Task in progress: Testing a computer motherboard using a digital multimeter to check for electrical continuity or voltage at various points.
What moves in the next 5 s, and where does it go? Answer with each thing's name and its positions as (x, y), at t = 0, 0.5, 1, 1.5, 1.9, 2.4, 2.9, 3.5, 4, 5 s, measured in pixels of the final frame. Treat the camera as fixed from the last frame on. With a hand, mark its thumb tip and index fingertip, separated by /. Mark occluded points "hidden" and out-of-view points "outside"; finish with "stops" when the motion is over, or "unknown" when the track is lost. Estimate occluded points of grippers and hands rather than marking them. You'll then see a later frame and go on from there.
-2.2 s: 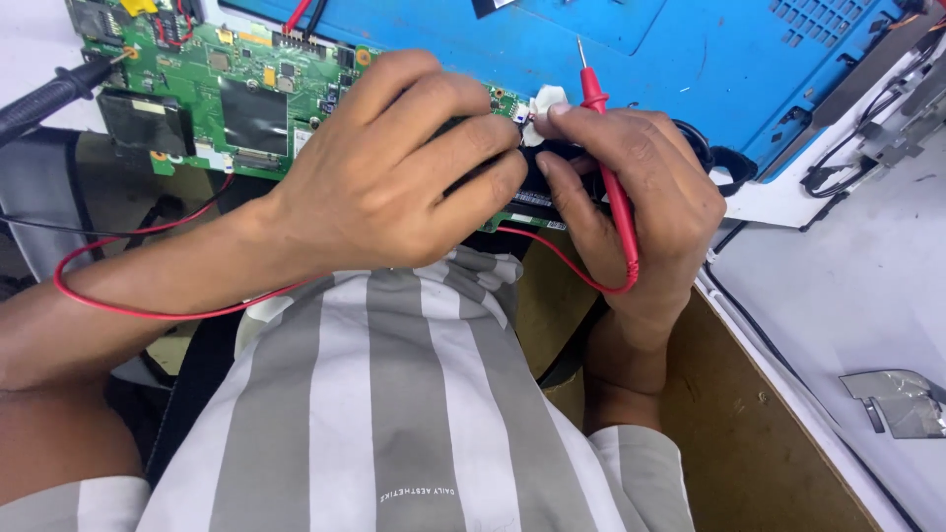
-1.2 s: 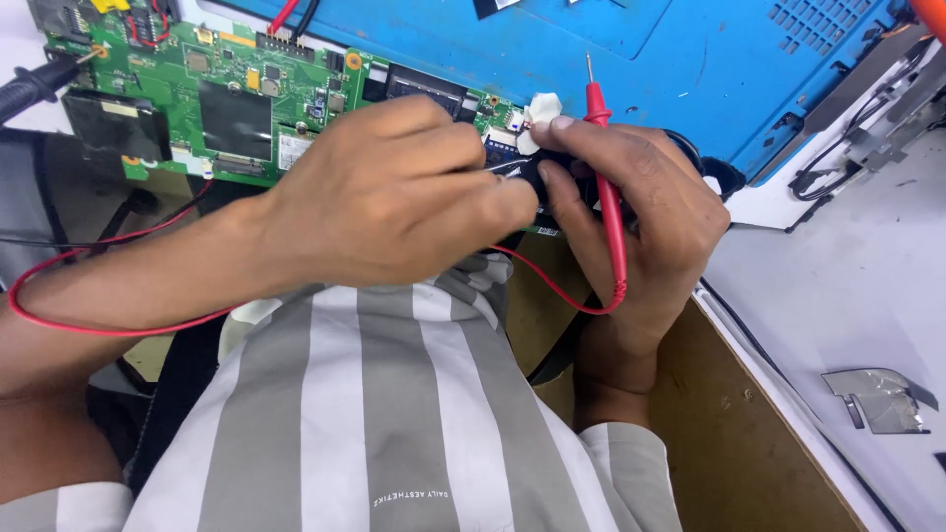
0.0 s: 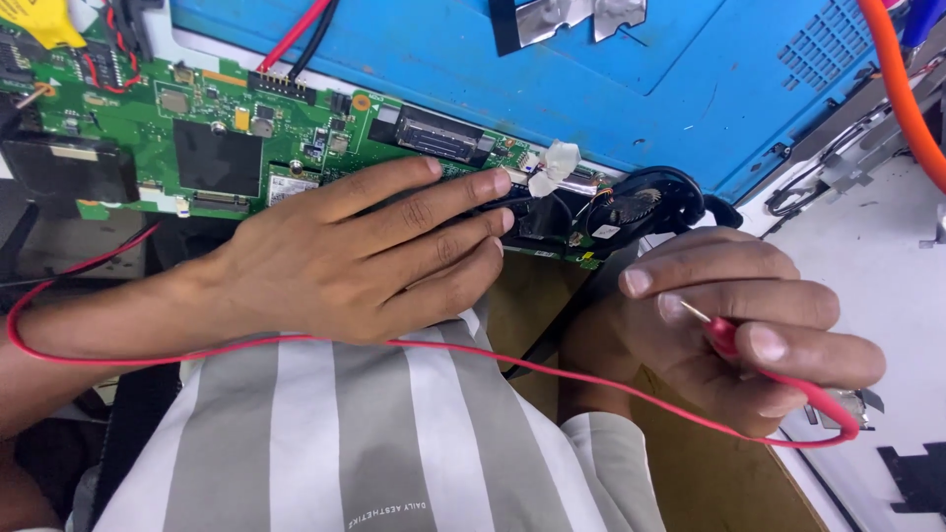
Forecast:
red multimeter probe: (769, 366) (787, 358) (827, 391) (698, 281) (658, 221) (645, 214) (641, 210) (637, 204) (639, 207) (630, 203)
left hand: (484, 269)/(499, 241) (492, 264)/(499, 256) (501, 262)/(514, 261) (495, 267)/(499, 259) (478, 268)/(483, 250) (475, 268)/(479, 248) (474, 266)/(479, 250) (466, 278)/(482, 256) (469, 282)/(481, 258) (467, 267)/(479, 254)
right hand: (790, 396)/(757, 348) (747, 360)/(751, 331) (776, 380)/(756, 353) (608, 255)/(611, 216) (582, 197)/(581, 170) (567, 190)/(570, 163) (563, 187)/(563, 162) (560, 179)/(562, 157) (555, 182)/(560, 159) (551, 178)/(554, 156)

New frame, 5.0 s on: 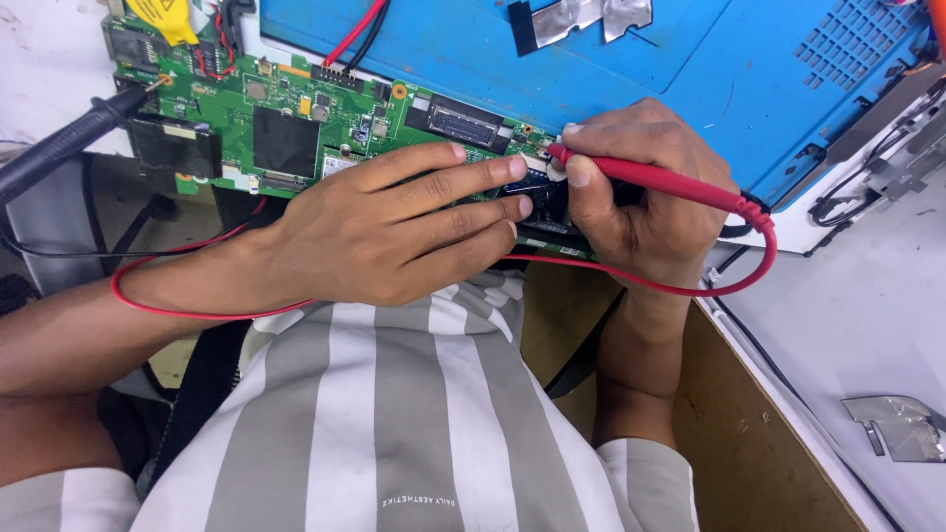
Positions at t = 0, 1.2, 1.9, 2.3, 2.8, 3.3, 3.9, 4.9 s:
red multimeter probe: (650, 176) (647, 119) (635, 219) (632, 216) (664, 172) (622, 117) (581, 130) (616, 140)
left hand: (498, 233)/(510, 224) (484, 226)/(497, 218) (502, 222)/(506, 210) (501, 222)/(507, 210) (494, 217)/(504, 212) (485, 214)/(496, 209) (484, 223)/(494, 222) (485, 220)/(498, 214)
right hand: (576, 154)/(580, 137) (547, 122)/(555, 101) (569, 173)/(586, 164) (561, 168)/(580, 161) (566, 145)/(574, 132) (527, 105)/(541, 100) (508, 113)/(529, 119) (515, 126)/(527, 126)

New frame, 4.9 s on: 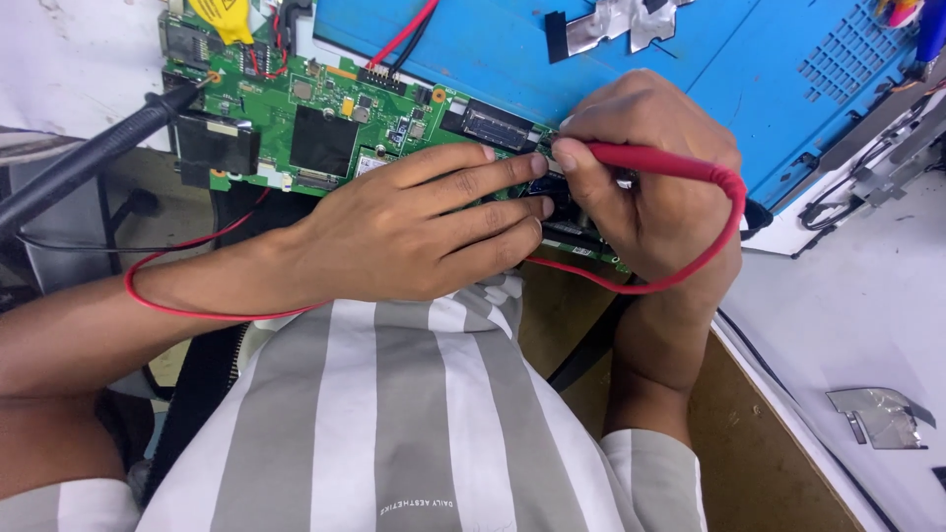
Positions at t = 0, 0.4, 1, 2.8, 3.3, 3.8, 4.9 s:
red multimeter probe: (650, 160) (643, 274) (756, 339) (699, 309) (702, 317) (680, 348) (656, 314)
black power plug with cable: (755, 217) (755, 217) (755, 217) hidden hidden hidden (782, 172)
left hand: (523, 229)/(533, 223) (526, 240)/(539, 236) (518, 219)/(548, 199) unknown
right hand: (558, 145)/(564, 143) (622, 244)/(603, 217) (724, 300)/(738, 278) (685, 271)/(695, 259) (682, 276)/(689, 275) (607, 297)/(684, 296) (594, 271)/(640, 266)

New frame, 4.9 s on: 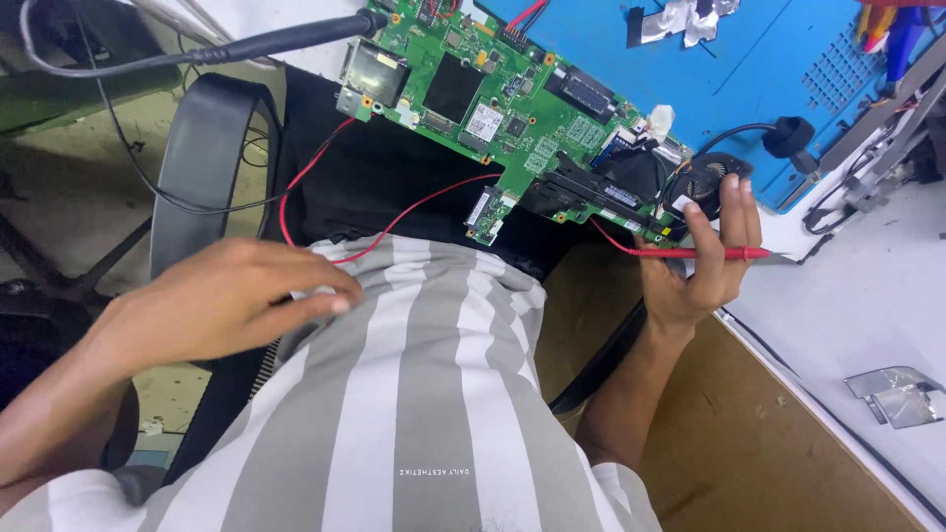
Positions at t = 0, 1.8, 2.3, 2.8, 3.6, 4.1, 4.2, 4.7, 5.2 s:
red multimeter probe: (702, 253) hidden hidden outside (556, 67) (539, 65) (537, 66) (551, 52) (539, 47)
left hand: (342, 311)/(362, 287) (372, 136)/(370, 126) (379, 127)/(381, 118) (387, 114)/(390, 109) stops

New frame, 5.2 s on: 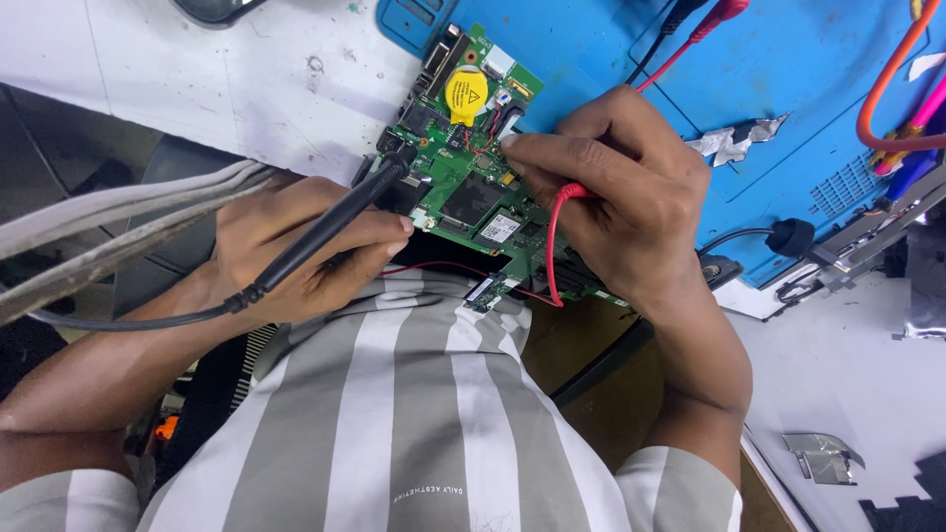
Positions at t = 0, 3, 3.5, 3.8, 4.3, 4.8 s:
red multimeter probe: (579, 191) hidden hidden hidden outside (581, 344)
left hand: (394, 237)/(402, 232) (401, 246)/(399, 236) (393, 253)/(393, 248) (397, 253)/(398, 247) (392, 252)/(396, 241) (369, 251)/(368, 246)

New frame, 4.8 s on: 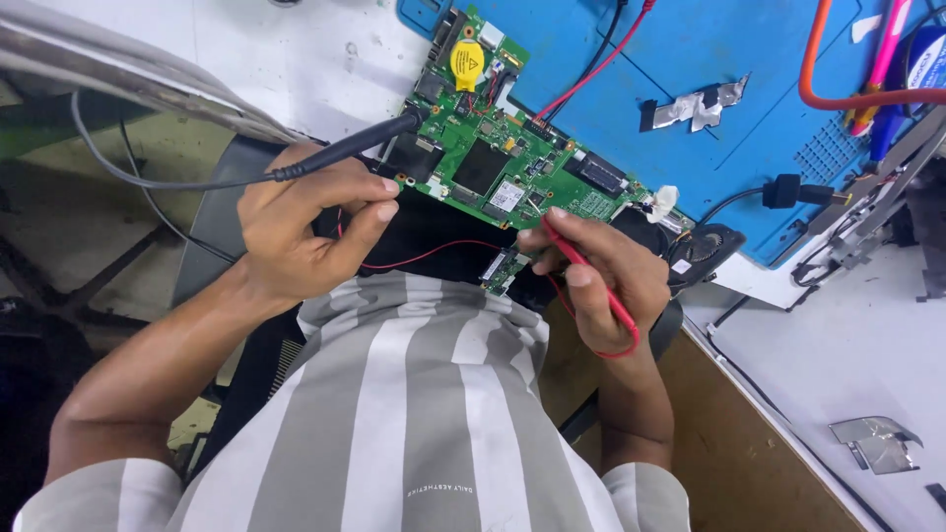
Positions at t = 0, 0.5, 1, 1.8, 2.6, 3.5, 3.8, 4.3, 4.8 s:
red multimeter probe: (587, 272) (605, 226) (582, 178) (582, 169) (582, 170) (576, 169) (556, 172) (547, 167) (550, 163)
left hand: (395, 195)/(394, 191) (404, 175)/(415, 180) (402, 170)/(417, 175) (405, 180)/(416, 174) (407, 184)/(413, 181) (406, 185)/(411, 175) stops
right hand: (583, 275)/(551, 218) (549, 198)/(545, 176) (522, 143)/(514, 121) (516, 144)/(517, 133) (522, 145)/(519, 133) (513, 145)/(514, 132) (499, 143)/(496, 134) (492, 137)/(490, 130) (496, 133)/(495, 126)

